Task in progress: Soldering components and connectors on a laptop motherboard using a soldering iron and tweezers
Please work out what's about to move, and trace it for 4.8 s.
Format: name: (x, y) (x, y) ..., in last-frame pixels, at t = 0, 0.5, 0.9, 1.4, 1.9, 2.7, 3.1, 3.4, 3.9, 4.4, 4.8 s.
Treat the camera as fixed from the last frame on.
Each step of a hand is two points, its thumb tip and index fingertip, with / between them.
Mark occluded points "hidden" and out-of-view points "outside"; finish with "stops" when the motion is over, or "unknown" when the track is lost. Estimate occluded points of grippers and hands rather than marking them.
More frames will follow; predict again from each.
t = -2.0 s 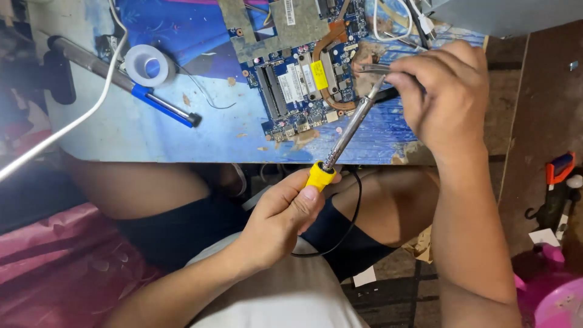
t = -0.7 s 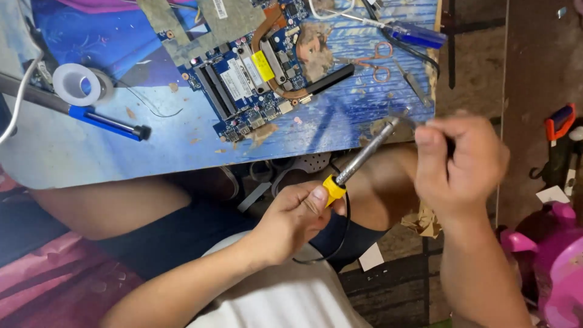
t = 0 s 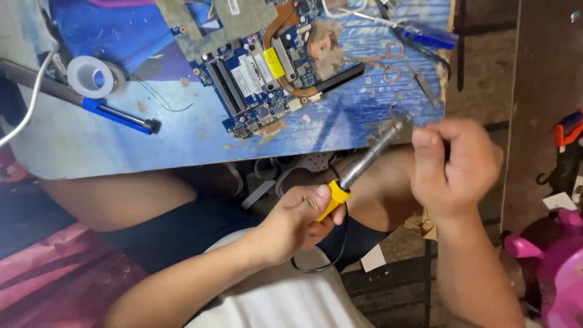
yellow-handled soldering iron: (343, 185) (332, 180) (331, 181) (325, 184) (319, 167) (369, 159) (330, 183) (320, 189) (311, 182) (306, 180) (304, 179)
metal tweezers: (414, 128) (416, 119) (410, 119) (396, 73) stops
spool of solder wire: (90, 77) (90, 77) (90, 77) (90, 77) (90, 77) (90, 77) (90, 77) (90, 80) (124, 98) (151, 91) (157, 89)
left hand: (326, 185)/(340, 222) (321, 188)/(326, 210) (317, 188)/(320, 216) (326, 205)/(320, 204) (334, 199)/(346, 186) (150, 140)/(162, 118) (156, 123)/(149, 98) (153, 111)/(152, 101) (165, 132)/(187, 124) (201, 133)/(208, 130) (206, 137)/(205, 130)
right hand: (424, 131)/(425, 135) (431, 121)/(429, 134) (422, 124)/(424, 137) (398, 83)/(408, 73) (431, 249)/(429, 272) (393, 192)/(392, 174) (357, 212)/(347, 193) (349, 218)/(337, 199) (333, 212)/(329, 199) (329, 208)/(325, 193) (326, 208)/(322, 193)

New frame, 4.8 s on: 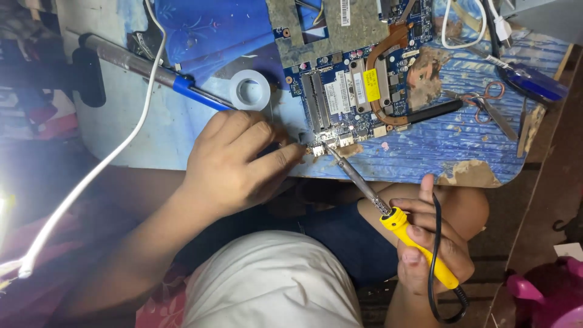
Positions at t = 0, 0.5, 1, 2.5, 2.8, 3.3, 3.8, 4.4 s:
yellow-handled soldering iron: (389, 214) (386, 212) (384, 211) (384, 210) (382, 210) (385, 210) (382, 212) (376, 210)
left hand: (296, 152)/(296, 145) (303, 149)/(305, 143) (305, 151)/(308, 141) (292, 145)/(297, 136) (289, 144)/(292, 138) (289, 145)/(292, 138) (286, 151)/(286, 143) (283, 148)/(289, 141)
right hand: (414, 253)/(408, 233) (410, 249)/(404, 231) (407, 244)/(400, 230) (406, 245)/(399, 230) (405, 245)/(400, 229) (407, 245)/(399, 229) (409, 248)/(401, 231) (402, 243)/(395, 227)

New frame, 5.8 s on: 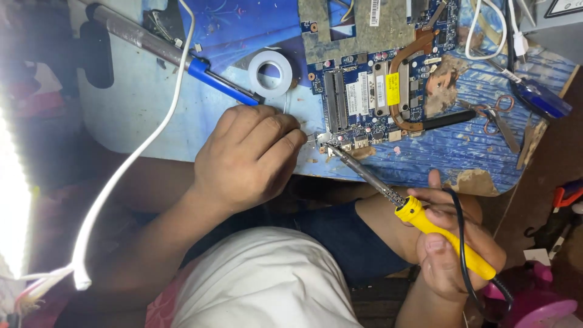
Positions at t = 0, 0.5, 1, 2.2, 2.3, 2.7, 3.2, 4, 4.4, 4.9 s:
yellow-handled soldering iron: (404, 207) (404, 206) (410, 210) (414, 209) (414, 209) (411, 206) (404, 204) (404, 204) (413, 205) (418, 205)
left hand: (297, 138)/(298, 132) (296, 137)/(300, 132) (297, 139)/(299, 133) (329, 157)/(309, 128) stops
right hand: (436, 236)/(429, 217) (433, 234)/(426, 218) (443, 238)/(435, 220) (449, 237)/(440, 219) (448, 236)/(441, 218) (447, 235)/(436, 217) (438, 233)/(428, 214) (437, 234)/(428, 215) (448, 237)/(440, 214) (454, 234)/(444, 213)

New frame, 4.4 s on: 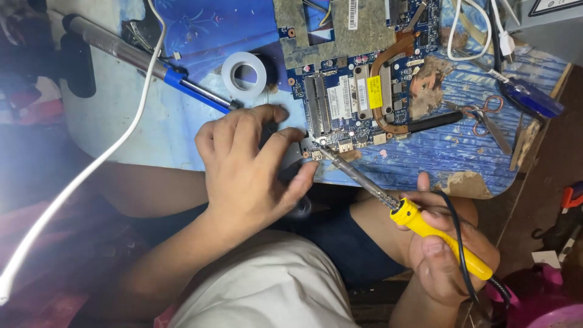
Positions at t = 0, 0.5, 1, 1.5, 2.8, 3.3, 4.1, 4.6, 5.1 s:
yellow-handled soldering iron: (400, 209) (406, 209) (404, 209) (399, 208) (390, 206) (403, 207) (417, 204) (403, 205) (391, 206)
right hand: (436, 241)/(427, 218) (443, 239)/(432, 217) (440, 238)/(431, 217) (434, 238)/(425, 217) (425, 236)/(416, 214) (441, 239)/(431, 213) (449, 238)/(446, 213) (440, 236)/(429, 211) (426, 234)/(418, 210)

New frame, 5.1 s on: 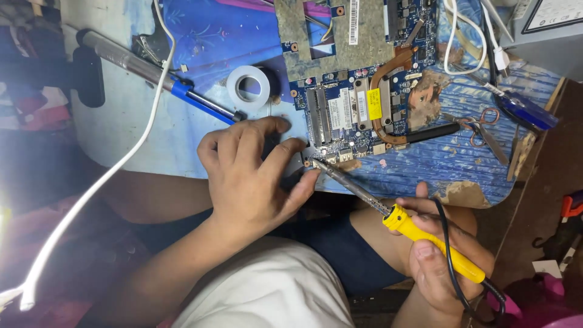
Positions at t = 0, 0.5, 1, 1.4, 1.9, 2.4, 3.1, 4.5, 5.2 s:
yellow-handled soldering iron: (391, 215) (390, 214) (389, 214) (402, 214) (400, 214) (392, 214) (391, 213) (438, 206) (427, 201)
right hand: (425, 244)/(417, 220) (425, 243)/(416, 219) (423, 242)/(415, 219) (435, 244)/(429, 220) (435, 242)/(426, 219) (428, 240)/(416, 217) (426, 238)/(414, 215) (466, 250)/(467, 219) (455, 242)/(452, 215)

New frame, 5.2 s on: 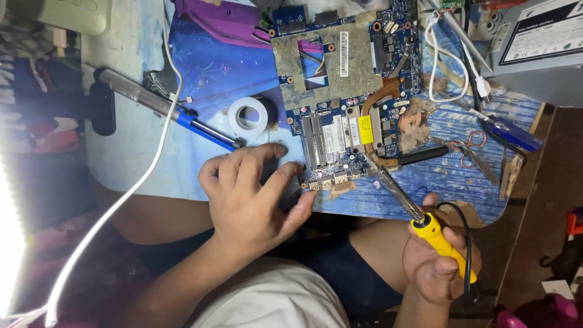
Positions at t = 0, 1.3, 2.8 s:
yellow-handled soldering iron: (422, 220) (439, 225) (512, 153)
blue laptop motherboard: (346, 100) (346, 100) (355, 69)
left hand: (312, 189)/(293, 169) (308, 187)/(294, 169) (296, 172)/(298, 136)
right hand: (450, 262)/(446, 234) (470, 276)/(464, 242) (423, 173)/(440, 200)

